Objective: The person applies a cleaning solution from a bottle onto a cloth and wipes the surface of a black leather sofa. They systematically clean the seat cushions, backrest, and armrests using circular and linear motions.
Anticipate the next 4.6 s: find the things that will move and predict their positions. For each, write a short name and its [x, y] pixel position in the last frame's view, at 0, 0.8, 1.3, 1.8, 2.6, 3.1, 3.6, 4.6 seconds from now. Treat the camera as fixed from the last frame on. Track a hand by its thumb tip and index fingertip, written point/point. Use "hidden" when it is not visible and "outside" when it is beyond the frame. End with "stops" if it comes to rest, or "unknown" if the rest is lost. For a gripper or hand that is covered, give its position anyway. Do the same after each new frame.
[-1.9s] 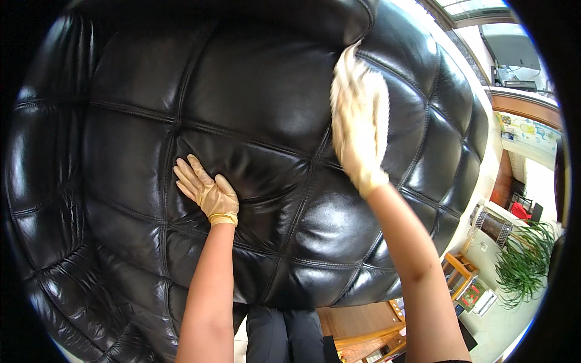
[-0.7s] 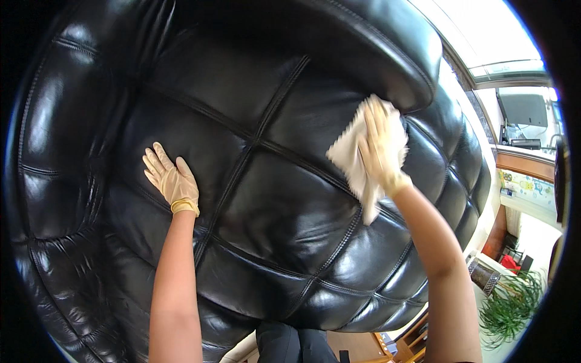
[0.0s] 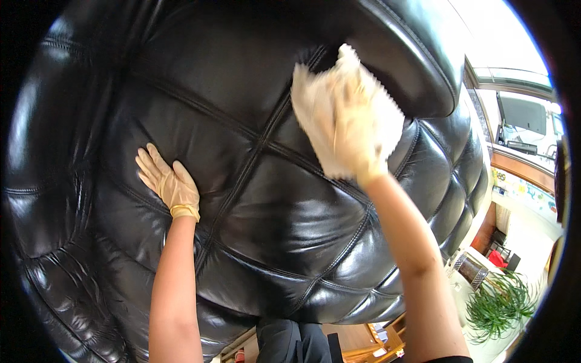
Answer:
beige cleaning cloth: [345, 113] [317, 103] [215, 67] [227, 56] [230, 25] [223, 39] [230, 44] [208, 61]
left hand: [174, 161]/[148, 144] [183, 162]/[153, 146] [187, 166]/[159, 150] [174, 167]/[147, 151] [276, 31]/[255, 28] [275, 78]/[275, 38] [271, 55]/[267, 35] [223, 77]/[205, 50]
right hand: [319, 113]/[337, 78] [284, 89]/[298, 57] [238, 63]/[221, 19] outside outside outside outside outside

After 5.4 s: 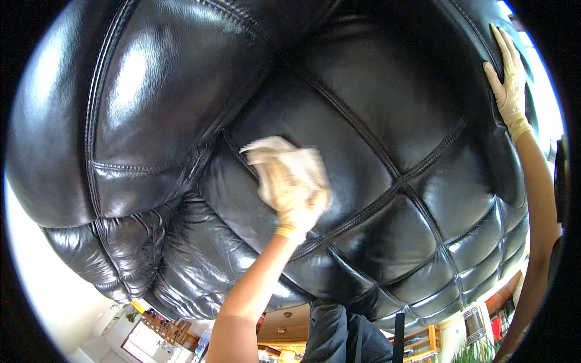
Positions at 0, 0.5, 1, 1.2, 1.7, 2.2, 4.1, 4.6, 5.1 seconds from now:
beige cleaning cloth: [289, 171] [318, 192] [354, 210] [364, 190] [360, 189] [322, 172] [281, 229] [275, 236] [224, 212]
left hand: [306, 147]/[293, 122] [331, 163]/[303, 133] [362, 233]/[360, 209] [381, 214]/[389, 187] [370, 212]/[378, 186] [344, 187]/[337, 149] [311, 242]/[291, 219] [294, 243]/[275, 227] [242, 206]/[223, 194]
right hand: [486, 58]/[493, 28] [491, 70]/[504, 37] [500, 62]/[511, 39] [441, 159]/[455, 140] [439, 153]/[452, 135] [443, 156]/[454, 138] unknown

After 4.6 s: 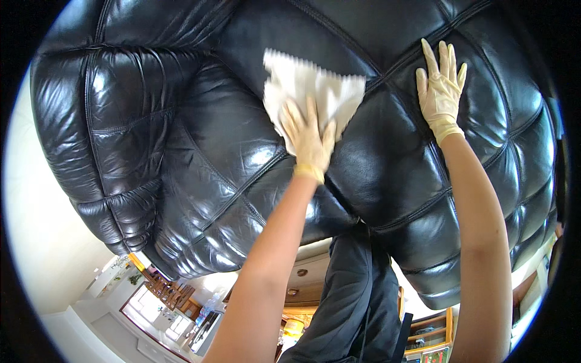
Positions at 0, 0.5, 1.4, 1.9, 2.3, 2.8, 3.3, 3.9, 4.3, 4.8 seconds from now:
beige cleaning cloth: [310, 98] [247, 71] [228, 31] [238, 77] [319, 166] [397, 170] [408, 179] [404, 189] [406, 205] [405, 191]
left hand: [334, 122]/[309, 96] [269, 76]/[248, 54] [249, 31]/[236, 18] [256, 68]/[238, 70] [349, 186]/[331, 160] [410, 221]/[424, 193] [410, 227]/[426, 196] [357, 219]/[380, 201] [372, 210]/[395, 189] [277, 158]/[261, 136]
right hand: [422, 67]/[424, 41] [419, 68]/[419, 39] [423, 77]/[427, 47] [427, 76]/[428, 47] [427, 74]/[429, 43] [482, 204]/[494, 190] [413, 261]/[428, 246] [403, 210]/[441, 198] [419, 237]/[438, 232] [383, 194]/[394, 168]

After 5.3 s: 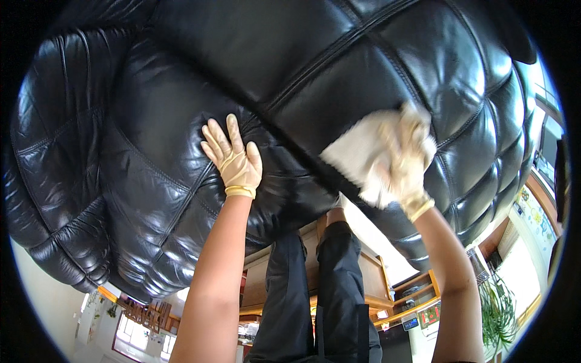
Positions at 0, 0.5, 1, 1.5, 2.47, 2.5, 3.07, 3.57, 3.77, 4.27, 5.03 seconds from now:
beige cleaning cloth: [381, 152] [374, 163] [361, 179] [414, 171] [259, 122] [262, 127] [208, 78] [176, 47] [208, 89] [205, 116] [135, 95]
left hand: [253, 140]/[229, 115] [257, 138]/[236, 113] [249, 136]/[227, 111] [232, 132]/[211, 108] [158, 145]/[146, 129] [155, 143]/[142, 128] [151, 130]/[132, 117] [163, 135]/[145, 123] [161, 139]/[143, 128] [162, 138]/[144, 126] [134, 149]/[117, 143]
right hand: [377, 154]/[383, 121] [350, 181]/[352, 148] [353, 205]/[338, 187] [410, 175]/[429, 155] [255, 146]/[250, 130] [253, 141]/[248, 125] [191, 95]/[189, 62] [169, 55]/[158, 32] [192, 105]/[188, 69] [201, 142]/[177, 117] [138, 104]/[130, 96]

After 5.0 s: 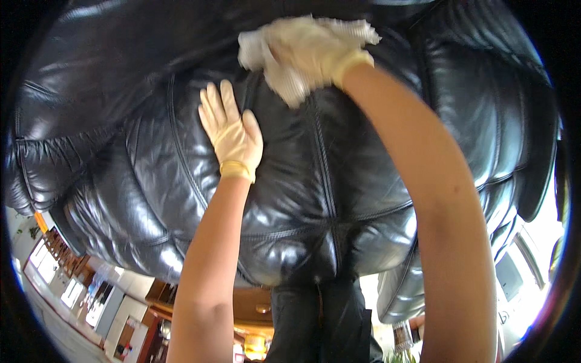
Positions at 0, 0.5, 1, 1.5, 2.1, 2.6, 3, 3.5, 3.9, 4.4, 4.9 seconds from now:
beige cleaning cloth: [295, 53] [312, 53] [268, 75] [347, 156] [369, 72] [406, 188] [381, 200] [381, 219] [342, 257] [343, 259] [343, 264]
right hand: [290, 66]/[282, 46] [294, 68]/[285, 45] [277, 83]/[264, 57] [335, 187]/[330, 153] [353, 75]/[368, 41] [389, 195]/[408, 185] [361, 201]/[392, 180] [358, 224]/[382, 208] [322, 261]/[336, 250] [321, 264]/[341, 251] [313, 270]/[337, 254]

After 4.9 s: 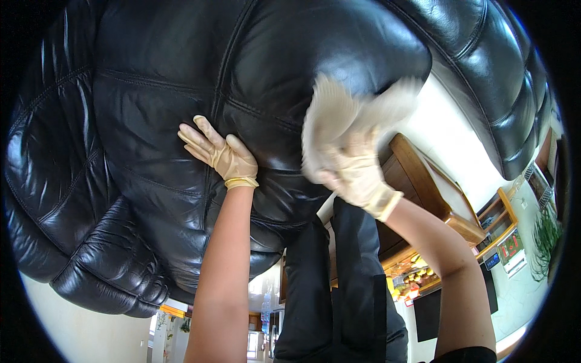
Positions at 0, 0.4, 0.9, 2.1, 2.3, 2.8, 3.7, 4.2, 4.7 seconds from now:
beige cleaning cloth: [350, 123] [306, 133] [268, 183] [264, 94] [293, 200] [314, 153] [346, 143] [310, 156] [223, 195]
left hand: [231, 131]/[195, 115] [203, 159]/[177, 134] [177, 202]/[157, 201] [186, 191]/[163, 193] [184, 192]/[162, 195] [177, 196]/[157, 196] [164, 195]/[147, 194] [162, 198]/[146, 196] [177, 201]/[159, 195]
right hand: [320, 161]/[319, 118] [298, 184]/[291, 152] [265, 215]/[251, 194] [270, 141]/[267, 105] [292, 225]/[293, 197] [306, 163]/[305, 138] [351, 143]/[341, 133] [279, 177]/[296, 147] [220, 213]/[205, 194]

